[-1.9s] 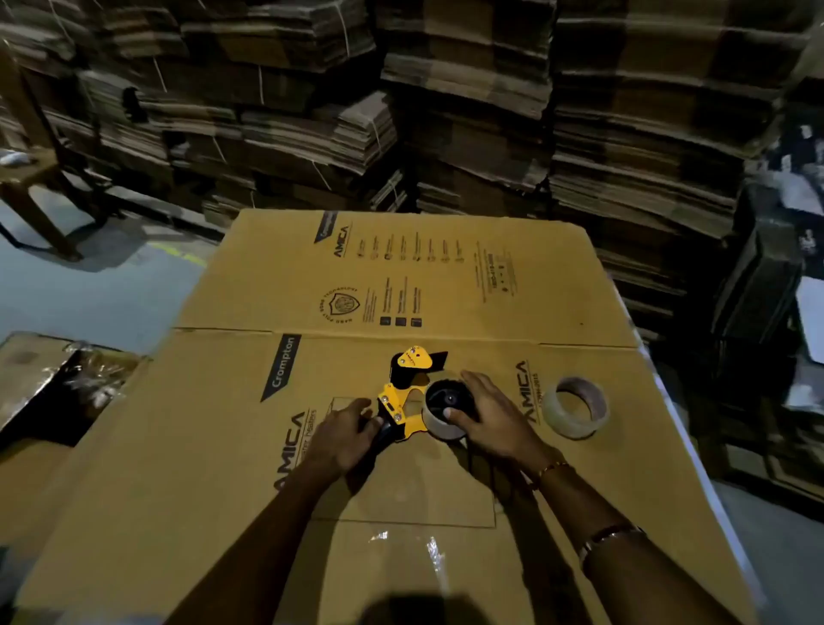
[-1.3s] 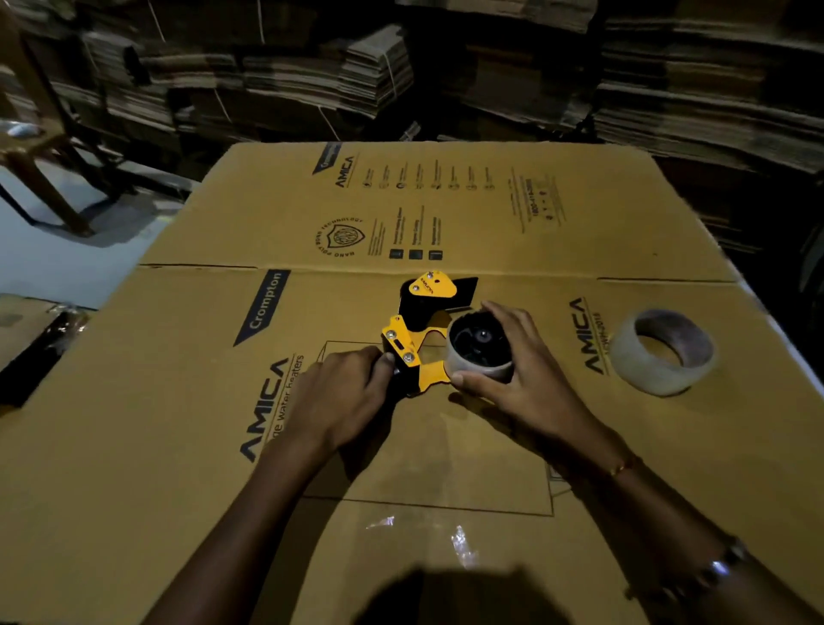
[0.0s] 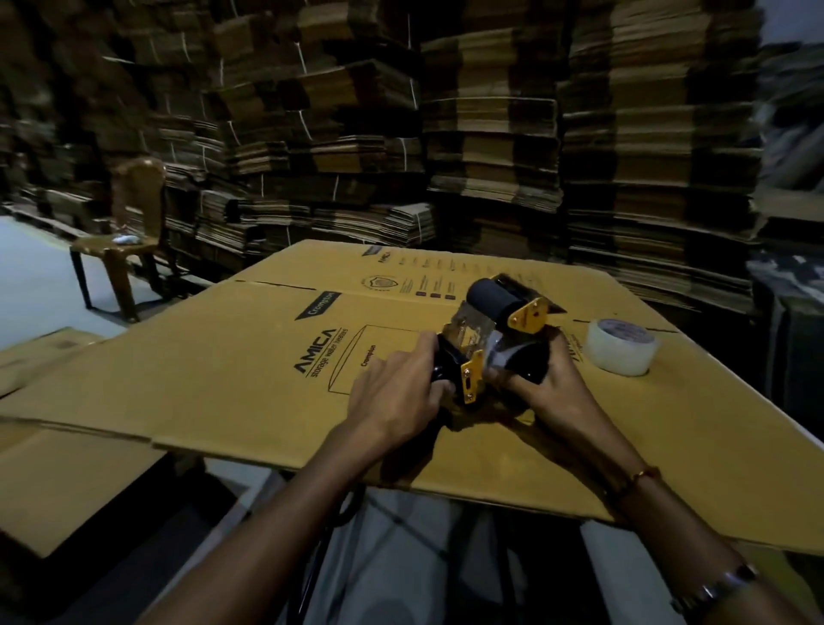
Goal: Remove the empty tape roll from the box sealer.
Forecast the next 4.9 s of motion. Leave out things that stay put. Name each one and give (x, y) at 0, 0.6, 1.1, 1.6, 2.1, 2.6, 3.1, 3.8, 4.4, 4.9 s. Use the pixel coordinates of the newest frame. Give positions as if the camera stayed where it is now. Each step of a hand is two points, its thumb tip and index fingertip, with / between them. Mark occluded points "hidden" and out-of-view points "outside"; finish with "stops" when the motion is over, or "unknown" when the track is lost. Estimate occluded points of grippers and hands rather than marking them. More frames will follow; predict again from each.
yellow and black tape dispenser: (484, 345) (465, 339) (455, 347) (459, 358) (455, 357) (449, 350) (467, 335) stops
empty whitish tape roll: (518, 360) (508, 356) (511, 362) (508, 377) (506, 378) (506, 363) (518, 360) (509, 361) stops
left hand: (451, 378)/(438, 348) (444, 374)/(435, 342) (442, 384)/(420, 355) (471, 365)/(446, 314) (447, 361)/(443, 315) (458, 367)/(432, 304) (457, 382)/(466, 299) (491, 354)/(489, 331) (488, 349)/(486, 341) (489, 350)/(484, 344)
right hand: (489, 370)/(522, 326) (482, 385)/(528, 314) (491, 377)/(530, 319) (490, 383)/(522, 329) (486, 396)/(514, 338) (483, 386)/(522, 318) (520, 356)/(536, 335) (526, 355)/(529, 344) (531, 358)/(532, 350) (534, 357)/(535, 346)

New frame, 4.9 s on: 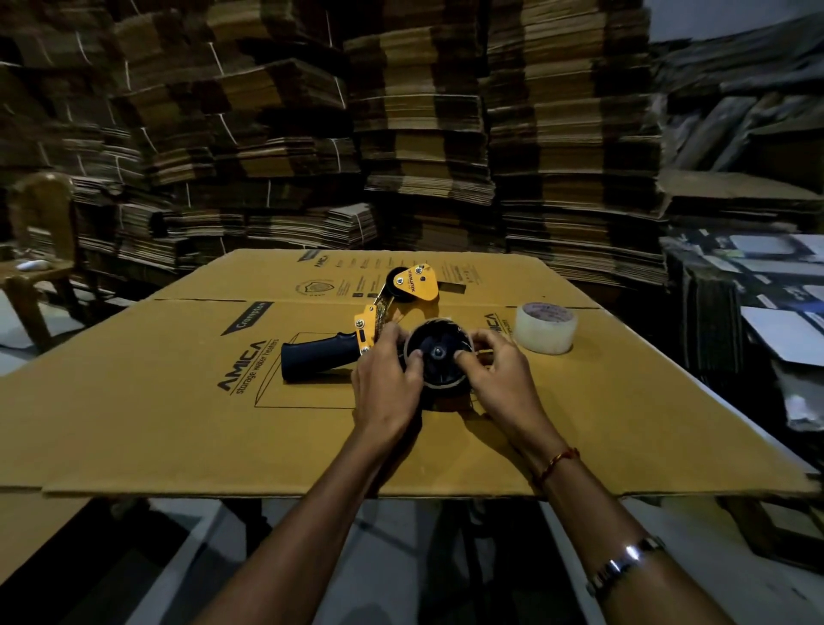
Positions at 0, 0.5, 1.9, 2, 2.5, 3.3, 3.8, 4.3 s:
empty whitish tape roll: (439, 356) (439, 355) (424, 370) (428, 370) (435, 370) (434, 373) (431, 365) (432, 366)
left hand: (416, 345)/(411, 340) (415, 344)/(410, 339) (440, 419)/(419, 347) (442, 419)/(424, 346) (449, 421)/(426, 343) (454, 423)/(427, 349) (444, 413)/(422, 342) (447, 415)/(426, 344)
right hand: (461, 347)/(462, 336) (462, 345)/(463, 334) (401, 394)/(429, 326) (406, 393)/(430, 328) (417, 391)/(435, 325) (417, 404)/(436, 347) (393, 380)/(464, 319) (399, 384)/(441, 337)

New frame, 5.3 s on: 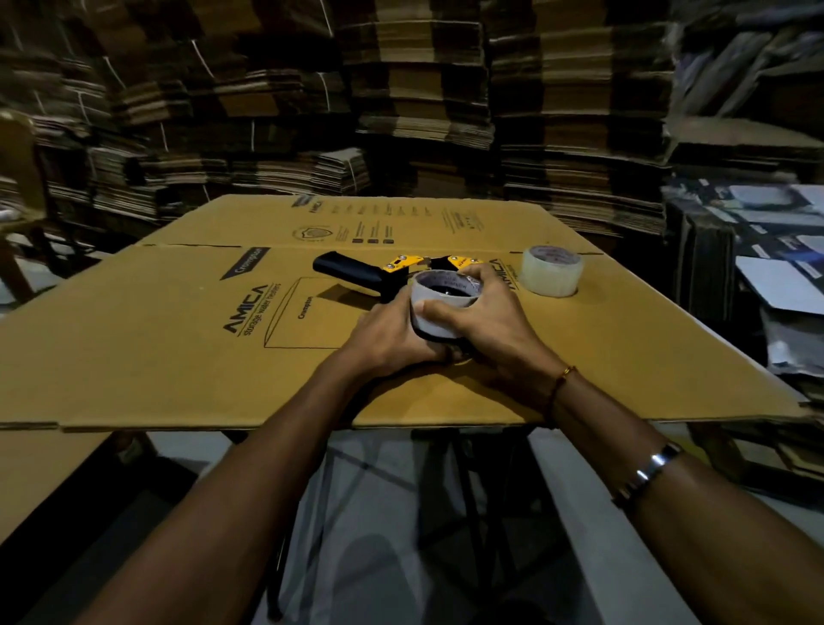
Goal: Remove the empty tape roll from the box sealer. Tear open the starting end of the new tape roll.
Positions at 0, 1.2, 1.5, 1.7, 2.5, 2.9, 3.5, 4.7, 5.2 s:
yellow and black tape dispenser: (406, 274) (399, 276) (393, 277) (402, 277) (403, 277) (398, 275) (421, 288) (397, 274) (392, 271)
empty whitish tape roll: (445, 303) (444, 295) (436, 295) (451, 292) (453, 290) (447, 290) (489, 260) (586, 315) (589, 314)
left hand: (463, 352)/(438, 283) (457, 344)/(436, 283) (452, 345)/(433, 278) (460, 347)/(441, 283) (459, 345)/(436, 284) (456, 346)/(430, 273) (466, 341)/(430, 282) (423, 300)/(395, 256) (542, 267)/(524, 265)
right hand: (414, 311)/(452, 275) (414, 315)/(456, 259) (405, 325)/(448, 260) (423, 294)/(462, 257) (429, 288)/(462, 262) (416, 307)/(455, 255) (486, 239)/(484, 258) (586, 289)/(597, 278) (592, 264)/(583, 276)

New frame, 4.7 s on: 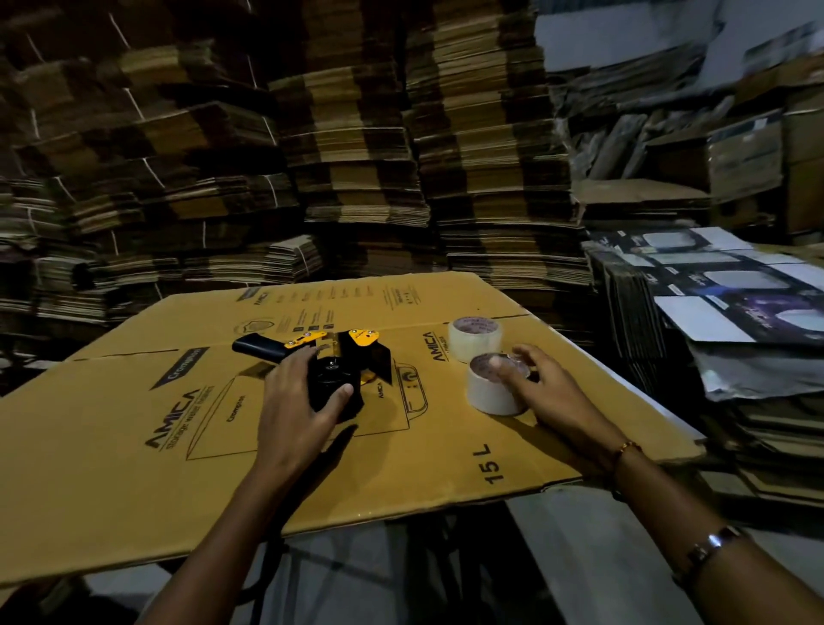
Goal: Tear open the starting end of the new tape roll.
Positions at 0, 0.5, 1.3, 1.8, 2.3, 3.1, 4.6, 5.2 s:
full clear tape roll: (474, 339) (474, 339) (462, 310) (398, 378) (392, 404) (376, 396) (373, 406) (397, 397)
left hand: (346, 390)/(317, 350) (459, 341)/(447, 339) (459, 321)/(430, 291) (405, 414)/(369, 345) (377, 424)/(361, 369) (368, 413)/(355, 369) (335, 405)/(347, 371) (367, 397)/(371, 407)
right hand: (493, 361)/(507, 346) (507, 331)/(503, 342) (483, 298)/(488, 291) (410, 401)/(431, 341) (400, 427)/(418, 367) (371, 427)/(406, 363) (383, 425)/(396, 369) (412, 389)/(410, 362)

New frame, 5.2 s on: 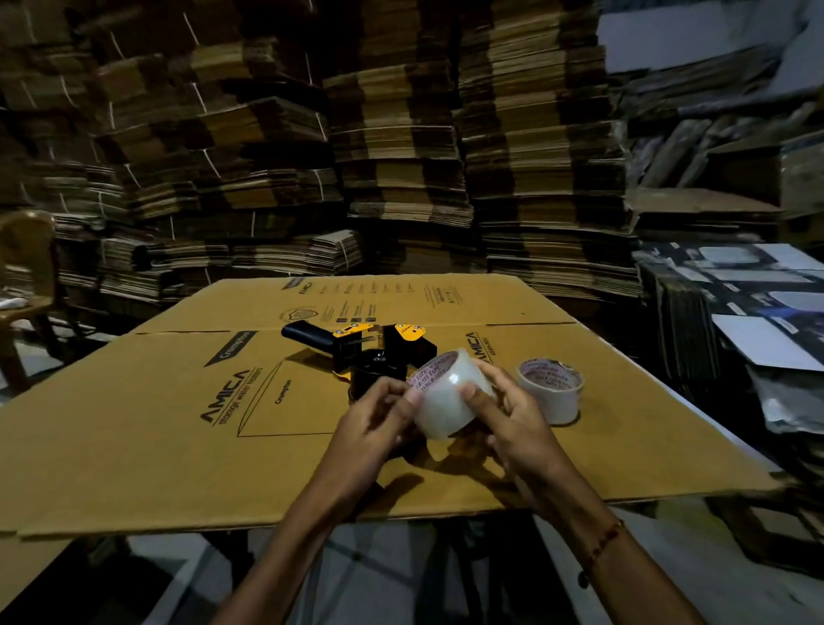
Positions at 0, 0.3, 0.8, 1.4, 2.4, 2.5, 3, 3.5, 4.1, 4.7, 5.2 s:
full clear tape roll: (449, 393) (448, 399) (441, 397) (429, 399) (420, 393) (417, 393) (411, 393) (416, 393) (419, 403) (416, 408) (433, 402)
left hand: (421, 391)/(421, 401) (431, 426)/(427, 426) (433, 417)/(431, 428) (416, 407)/(418, 428) (418, 407)/(410, 417) (416, 407)/(413, 417) (399, 392)/(414, 405) (391, 373)/(387, 372) (434, 422)/(410, 396) (435, 429)/(401, 402) (413, 384)/(429, 403)
right hand: (466, 387)/(462, 359) (476, 387)/(467, 363) (464, 387)/(456, 356) (439, 402)/(445, 342) (439, 399)/(431, 374) (444, 400)/(430, 376) (416, 393)/(404, 375) (451, 395)/(442, 392) (451, 396)/(452, 382) (452, 408)/(454, 414) (412, 438)/(444, 352)

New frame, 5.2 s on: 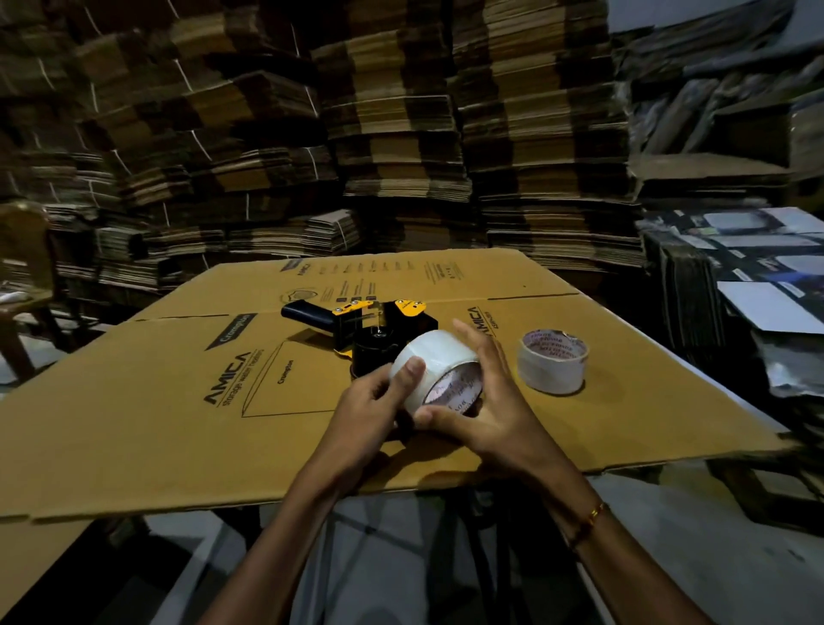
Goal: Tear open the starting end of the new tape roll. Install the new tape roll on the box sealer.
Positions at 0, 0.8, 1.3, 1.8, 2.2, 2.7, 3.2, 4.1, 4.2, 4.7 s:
yellow and black tape dispenser: (369, 326) (369, 326) (369, 326) (369, 326) (369, 326) (369, 326) (368, 328) (383, 356) stops
full clear tape roll: (436, 375) (433, 385) (434, 381) (443, 376) (450, 378) (450, 373) (456, 361) (440, 355) stops
left hand: (416, 358)/(432, 376) (397, 366)/(395, 356) (386, 375)/(389, 384) (394, 378)/(400, 388) (395, 382)/(402, 389) (349, 371)/(358, 371) (394, 375)/(361, 330) (451, 410)/(418, 334) (452, 407)/(422, 337) (459, 414)/(421, 343)
right hand: (417, 411)/(446, 325) (426, 415)/(437, 323) (432, 394)/(464, 323) (431, 366)/(460, 324) (435, 374)/(463, 329) (448, 371)/(463, 324) (458, 367)/(480, 322) (431, 369)/(462, 303) (432, 372)/(460, 306) (425, 392)/(449, 326)

